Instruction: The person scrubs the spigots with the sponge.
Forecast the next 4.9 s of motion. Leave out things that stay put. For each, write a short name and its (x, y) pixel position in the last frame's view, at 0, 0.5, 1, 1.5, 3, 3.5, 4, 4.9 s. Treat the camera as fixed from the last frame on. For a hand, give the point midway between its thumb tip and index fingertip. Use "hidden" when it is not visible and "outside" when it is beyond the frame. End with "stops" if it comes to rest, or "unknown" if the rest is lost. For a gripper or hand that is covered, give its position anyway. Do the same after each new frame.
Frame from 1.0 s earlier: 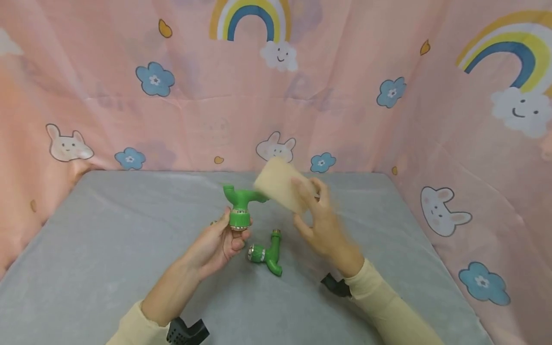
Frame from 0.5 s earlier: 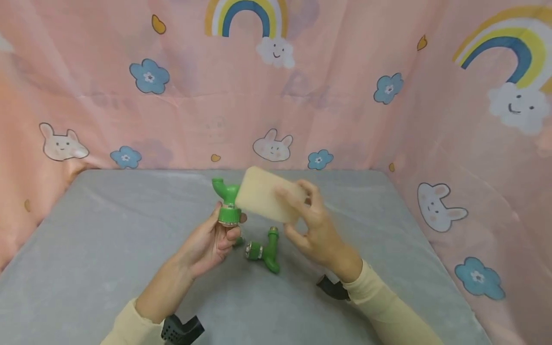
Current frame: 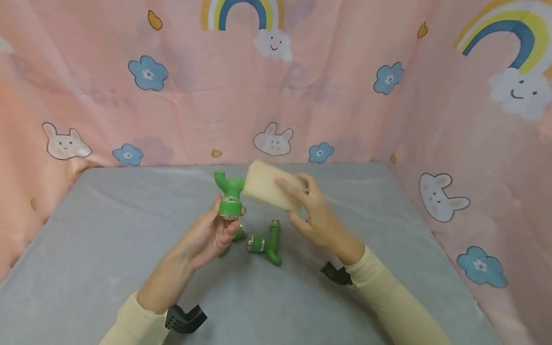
green spigot: (231, 192) (236, 196) (250, 210) (248, 212) (240, 209) (216, 215) (230, 218) (236, 212)
beige sponge: (273, 187) (274, 184) (284, 178) (268, 188) (278, 184) (251, 205) (258, 200) hidden
left hand: (240, 202) (247, 207) (253, 209) (249, 207) (246, 208) (243, 205) (245, 210) (235, 197)
right hand: (297, 188) (293, 192) (299, 186) (294, 194) (289, 197) (282, 206) (280, 207) unknown

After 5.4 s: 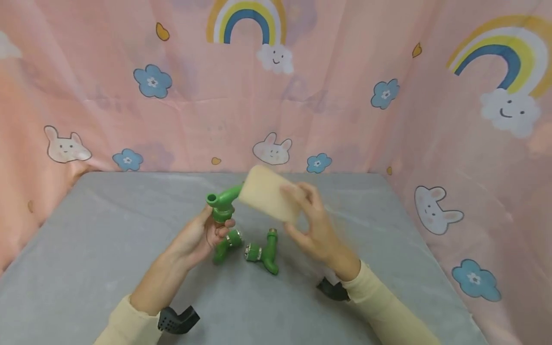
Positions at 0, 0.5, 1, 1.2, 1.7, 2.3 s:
green spigot: (224, 202) (226, 207) (230, 206) (224, 208) (202, 214) (188, 223)
beige sponge: hidden (268, 197) (292, 184) (293, 184) (295, 194) (298, 206)
left hand: (234, 201) (233, 202) (228, 205) (219, 204) (201, 206) (190, 218)

